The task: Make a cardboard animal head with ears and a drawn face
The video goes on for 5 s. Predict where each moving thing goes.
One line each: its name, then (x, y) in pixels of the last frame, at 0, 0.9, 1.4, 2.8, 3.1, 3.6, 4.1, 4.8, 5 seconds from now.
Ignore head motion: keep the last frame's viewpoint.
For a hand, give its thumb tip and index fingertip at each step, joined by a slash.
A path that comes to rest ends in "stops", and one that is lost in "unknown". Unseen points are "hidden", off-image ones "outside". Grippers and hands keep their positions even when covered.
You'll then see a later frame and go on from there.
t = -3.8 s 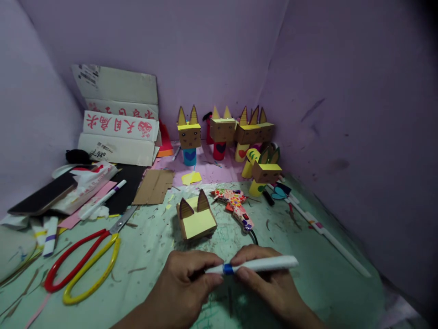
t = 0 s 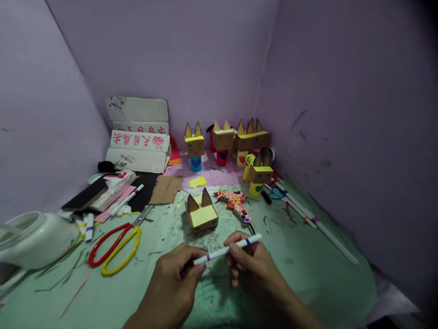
cardboard animal head with ears: (202, 217) (202, 217) (202, 216) (203, 205) (204, 203) (197, 198) (199, 199) (199, 202) (199, 204)
double-ended purple and blue marker: (228, 249) (267, 230) (265, 220) (236, 214) (236, 212) (230, 197) (244, 204) (222, 203) (223, 209)
white cap of marker's purple end: (200, 261) (164, 213) stops
white cap of marker's dark blue end: (255, 239) (294, 229) (279, 233) (240, 225) (241, 222) (247, 200) (258, 214) (225, 210) (224, 218)
left hand: (200, 261)/(208, 267) (164, 211)/(165, 214) (201, 236)/(185, 196) (202, 211)/(199, 201) (204, 211)/(199, 202) (201, 201)/(199, 197) (197, 205)/(198, 199) (201, 214)/(200, 195) (202, 218)/(199, 199)
right hand: (228, 245)/(226, 248) (256, 223)/(259, 235) (243, 209)/(240, 199) (214, 212)/(221, 204) (214, 209)/(221, 203) (220, 189)/(210, 189) (225, 189)/(222, 186) (201, 216)/(217, 197) (200, 221)/(221, 202)

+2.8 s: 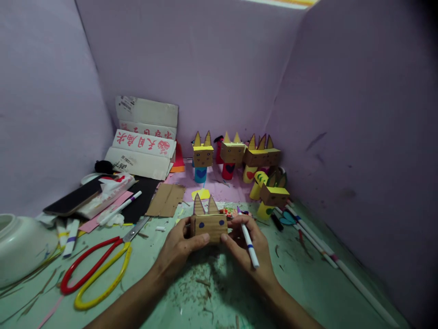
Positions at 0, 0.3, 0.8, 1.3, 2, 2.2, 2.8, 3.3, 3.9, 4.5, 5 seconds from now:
cardboard animal head with ears: (209, 226) (210, 223) (203, 217) (205, 218) (206, 221) (206, 225) (208, 220) (212, 215) (209, 219) (208, 217) (212, 223)
double-ended purple and blue marker: (248, 242) (249, 240) (243, 221) (260, 232) (234, 227) (234, 235) (237, 231) (241, 223) (241, 227) (241, 233) (263, 238)
white cap of marker's dark blue end: (254, 258) (255, 254) (267, 229) (280, 248) (236, 236) (235, 247) (239, 240) (247, 228) (243, 235) (238, 244) (292, 250)
left hand: (209, 234)/(203, 219) (210, 234)/(203, 220) (208, 221)/(203, 214) (202, 225)/(202, 216) (209, 239)/(206, 213) (210, 245)/(205, 217) (209, 233)/(208, 216) (197, 217)/(206, 218) (205, 230)/(209, 214) (206, 228)/(208, 216) (212, 234)/(209, 217)
right hand: (223, 236)/(231, 228) (222, 232)/(231, 226) (234, 211)/(220, 208) (239, 211)/(233, 205) (209, 242)/(227, 218) (207, 248)/(231, 225) (210, 236)/(234, 225) (221, 217)/(235, 224) unknown

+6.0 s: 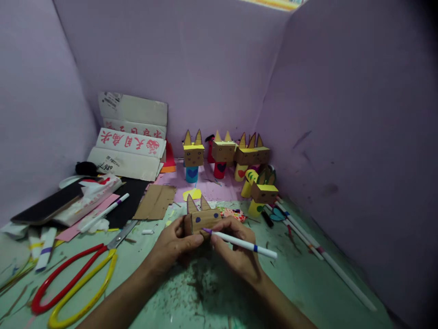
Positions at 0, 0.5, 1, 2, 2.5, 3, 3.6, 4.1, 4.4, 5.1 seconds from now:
double-ended purple and blue marker: (240, 243) (244, 237) (241, 239) (240, 241) (251, 236) (250, 242) (247, 242) stops
white cap of marker's dark blue end: (268, 252) (270, 240) (267, 244) (265, 247) (277, 241) (276, 249) (273, 251) (272, 252) (272, 253) (271, 247)
left hand: (205, 235)/(199, 218) (205, 236)/(199, 218) (200, 240)/(201, 220) (199, 243)/(199, 220) (203, 236)/(199, 219) stops
right hand: (210, 235)/(212, 235) (215, 228)/(218, 239) (213, 228)/(216, 240) (211, 228)/(216, 241) (223, 223)/(224, 235) (222, 229)/(224, 240) (219, 229)/(221, 239) (219, 229)/(220, 238) (218, 229)/(219, 237) (218, 230)/(222, 241)

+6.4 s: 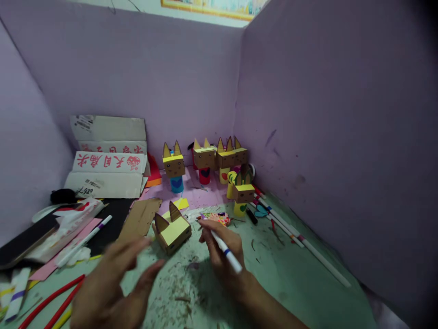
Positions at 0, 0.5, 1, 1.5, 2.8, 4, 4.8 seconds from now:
double-ended purple and blue marker: (222, 245) (206, 223) (211, 229) (211, 230) (218, 222) (208, 229) (221, 214)
white cap of marker's dark blue end: (234, 262) (201, 246) (199, 254) (199, 254) (200, 255) (204, 258) hidden
left hand: (159, 255)/(153, 234) (202, 243)/(200, 260) (194, 249)/(195, 266) (199, 252)/(198, 273) (206, 254)/(205, 263) (209, 262)/(205, 273) (113, 235)/(114, 239)
right hand: (206, 231)/(197, 224) (212, 235)/(203, 210) (202, 226)/(206, 230) (202, 227)/(204, 234) (213, 217)/(213, 218) (198, 226)/(199, 235) (212, 217)/(215, 222)

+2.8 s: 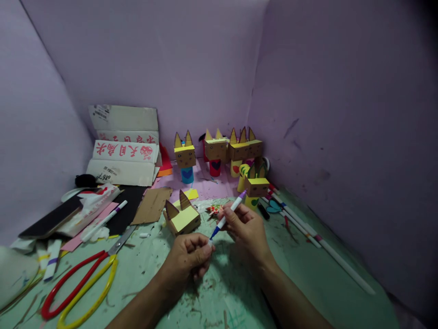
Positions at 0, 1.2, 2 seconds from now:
double-ended purple and blue marker: (228, 214) (217, 220) (231, 206)
left hand: (215, 243)/(213, 252) (218, 251)/(213, 262) (127, 218)/(128, 222)
right hand: (223, 208)/(223, 210) (208, 216)/(208, 225) (222, 208)/(224, 214)

